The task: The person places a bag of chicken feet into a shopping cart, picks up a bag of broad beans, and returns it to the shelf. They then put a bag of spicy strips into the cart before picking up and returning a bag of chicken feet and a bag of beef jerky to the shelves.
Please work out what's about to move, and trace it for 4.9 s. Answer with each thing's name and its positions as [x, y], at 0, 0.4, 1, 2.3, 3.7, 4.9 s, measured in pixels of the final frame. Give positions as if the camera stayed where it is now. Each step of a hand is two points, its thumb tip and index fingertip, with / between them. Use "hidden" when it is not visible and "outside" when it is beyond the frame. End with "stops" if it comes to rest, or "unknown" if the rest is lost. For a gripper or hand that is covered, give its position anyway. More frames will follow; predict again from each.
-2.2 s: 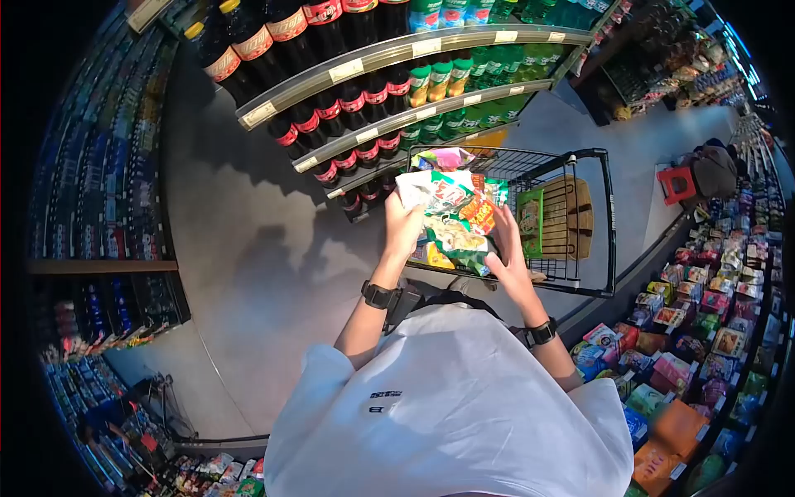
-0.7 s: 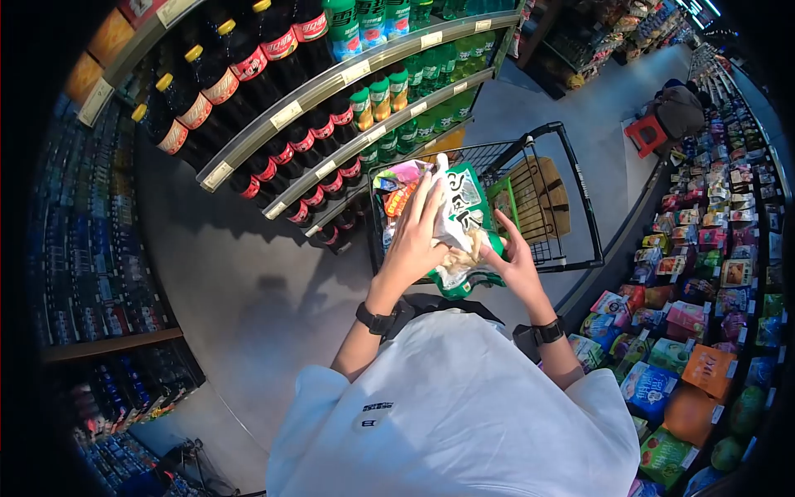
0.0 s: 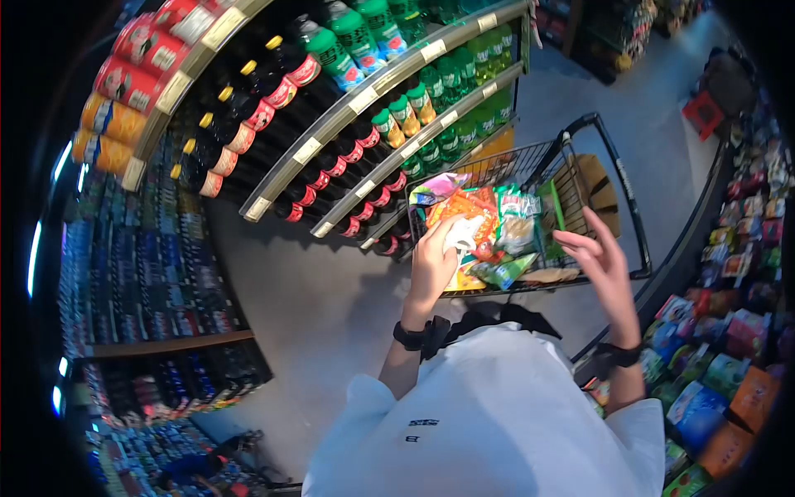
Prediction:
white cloth: [462, 235] [443, 240] [450, 230] [437, 222] [466, 236] [394, 271]
left hand: [447, 247]/[459, 216] [426, 246]/[440, 219] [434, 236]/[445, 212] [425, 227]/[438, 203] [451, 247]/[464, 223] [384, 278]/[389, 256]
right hand: [580, 251]/[584, 211] [716, 362]/[667, 363] [710, 372]/[706, 365] [620, 232]/[622, 227] [591, 232]/[576, 220] [540, 310]/[537, 312]

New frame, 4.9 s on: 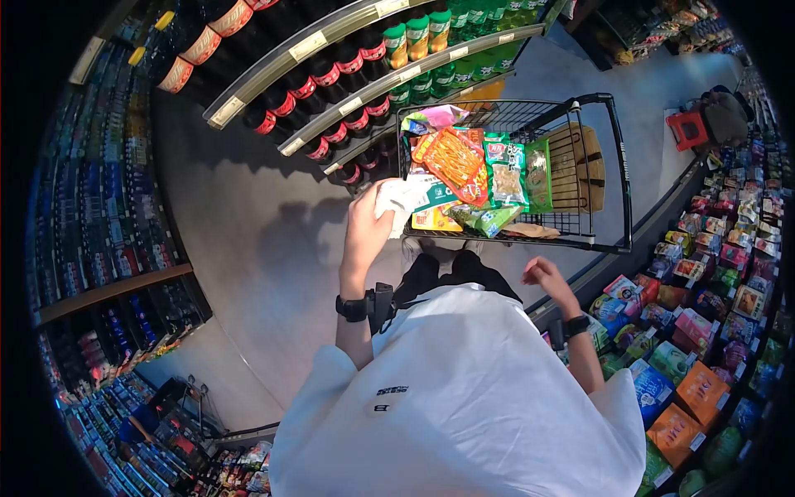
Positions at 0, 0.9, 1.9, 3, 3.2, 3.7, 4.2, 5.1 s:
light green pouch with bean picture: [486, 220] [486, 220] [501, 196] [556, 186] [561, 194] [570, 203] [540, 159] [490, 255]
white cloth: [400, 201] [507, 183] [504, 181] [507, 185] [488, 136] [546, 204] [495, 172] [517, 233]
left hand: [386, 209]/[396, 183] [495, 197]/[499, 186] [495, 194]/[502, 175] [528, 197]/[518, 178] [479, 156]/[473, 139] [548, 220]/[541, 184] [514, 178]/[496, 147] [509, 248]/[504, 217]
right hand: [530, 265]/[525, 267] [555, 286]/[551, 287] [569, 278]/[567, 277] [568, 201]/[562, 178] [578, 208]/[582, 184] [569, 223]/[584, 178] [553, 212]/[549, 194] [530, 225]/[516, 208]

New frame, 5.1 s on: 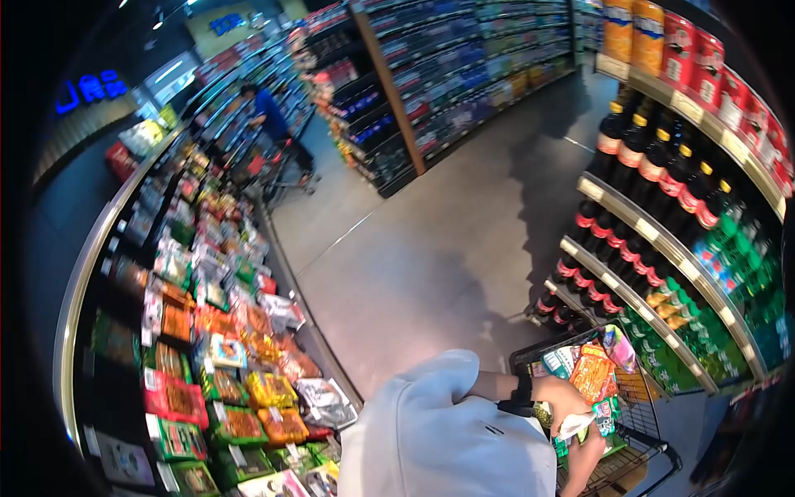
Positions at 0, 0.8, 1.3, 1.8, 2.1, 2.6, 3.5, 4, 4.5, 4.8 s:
light green pouch with bean picture: [547, 417] [622, 422] [619, 458] [618, 459] [593, 489] outside outside outside outside outside
white cloth: [575, 425] [566, 363] [596, 348] [594, 371] [583, 385] [562, 406] stops
left hand: [553, 432]/[575, 419] [618, 413]/[624, 400] [636, 407]/[640, 390] [622, 439]/[631, 428] [609, 466]/[615, 458] [488, 490]/[491, 488] outside outside outside outside
right hand: [576, 439]/[587, 422] [613, 449]/[612, 433] [608, 475]/[614, 468] [588, 485]/[601, 476] [561, 493]/[574, 485] [464, 481]/[469, 491] [308, 475]/[303, 470] [287, 475]/[290, 477] outside outside

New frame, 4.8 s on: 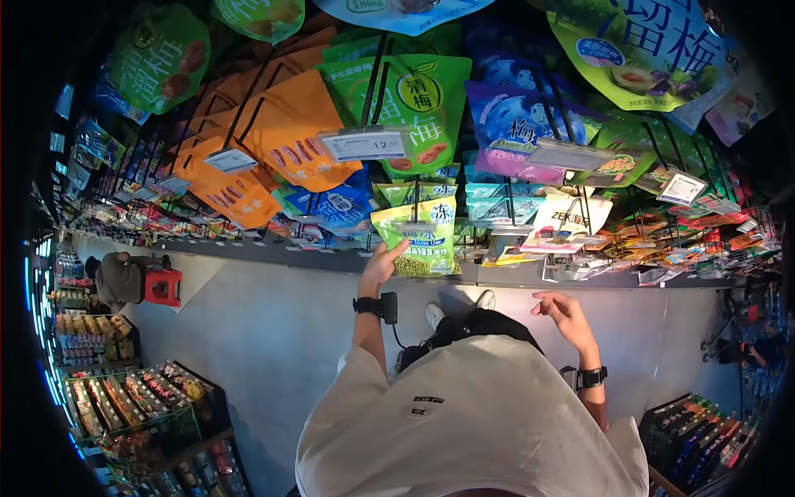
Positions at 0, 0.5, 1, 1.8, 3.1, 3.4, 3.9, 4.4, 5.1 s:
light green pouch with bean picture: [419, 236] [420, 239] [419, 242] [419, 228] [415, 206] [415, 206] [415, 206] hidden hidden
left hand: [403, 241]/[405, 236] [406, 242]/[409, 238] [391, 233]/[403, 232] [394, 220]/[404, 221] [362, 286]/[367, 286] outside outside outside outside
right hand: [545, 301]/[535, 298] [539, 290]/[529, 289] [530, 294]/[521, 291] [533, 304]/[521, 299] [531, 304]/[521, 302] [499, 331]/[494, 334] [460, 473]/[461, 470] outside [386, 459]/[383, 451]

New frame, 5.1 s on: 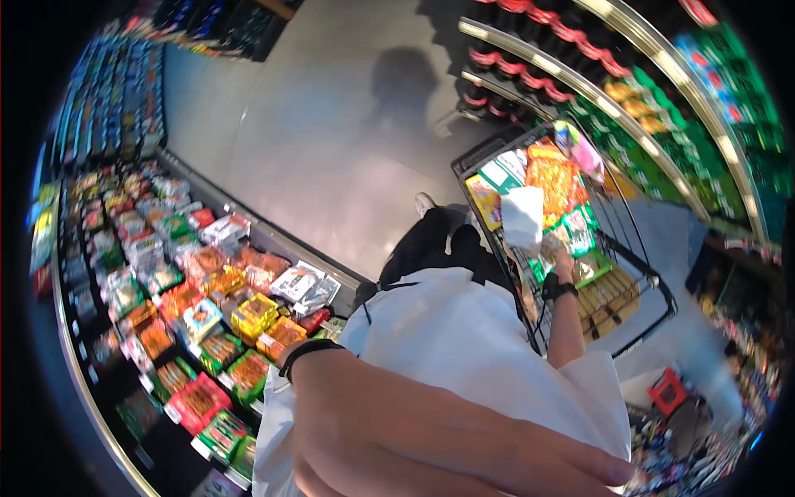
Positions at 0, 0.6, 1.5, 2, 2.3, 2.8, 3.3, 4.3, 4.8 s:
green bag of chicken feet: [565, 242] [565, 230] [575, 189] [319, 101] [242, 76] [152, 93] [114, 122] [100, 148] [92, 161]
left hand: outside outside [147, 416]/[111, 383] [128, 190]/[133, 180] [147, 151]/[149, 146] [143, 95]/[145, 95] [110, 127]/[114, 126] [98, 151]/[102, 146] [90, 161]/[94, 159]
right hand: [557, 244]/[556, 250] [561, 240]/[562, 249] [581, 219]/[583, 221] [316, 109]/[322, 110] [241, 69]/[246, 68] [159, 76]/[160, 72] [131, 84]/[134, 86] [121, 96]/[123, 95] [110, 114]/[112, 113]

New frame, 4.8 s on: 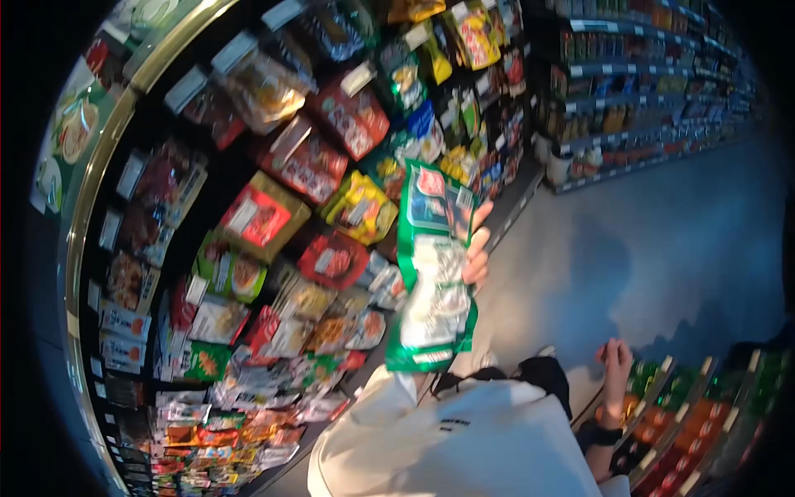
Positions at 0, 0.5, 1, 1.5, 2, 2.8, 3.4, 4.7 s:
green bag of chicken feet: [435, 266] [626, 88] [525, 46] [432, 26] [425, 2] outside outside [466, 129]
left hand: [448, 231]/[470, 217] [583, 128]/[572, 121] [505, 90]/[490, 86] [421, 59]/[408, 58] [418, 70]/[407, 71] [407, 63]/[397, 66] [403, 71]/[398, 73] [514, 379]/[475, 363]
right hand: [613, 339]/[606, 353] [613, 173]/[601, 174] [541, 116]/[538, 113] [469, 72]/[462, 54] [465, 79]/[448, 66] [466, 70]/[447, 54] [462, 67]/[445, 53] [466, 296]/[464, 303]

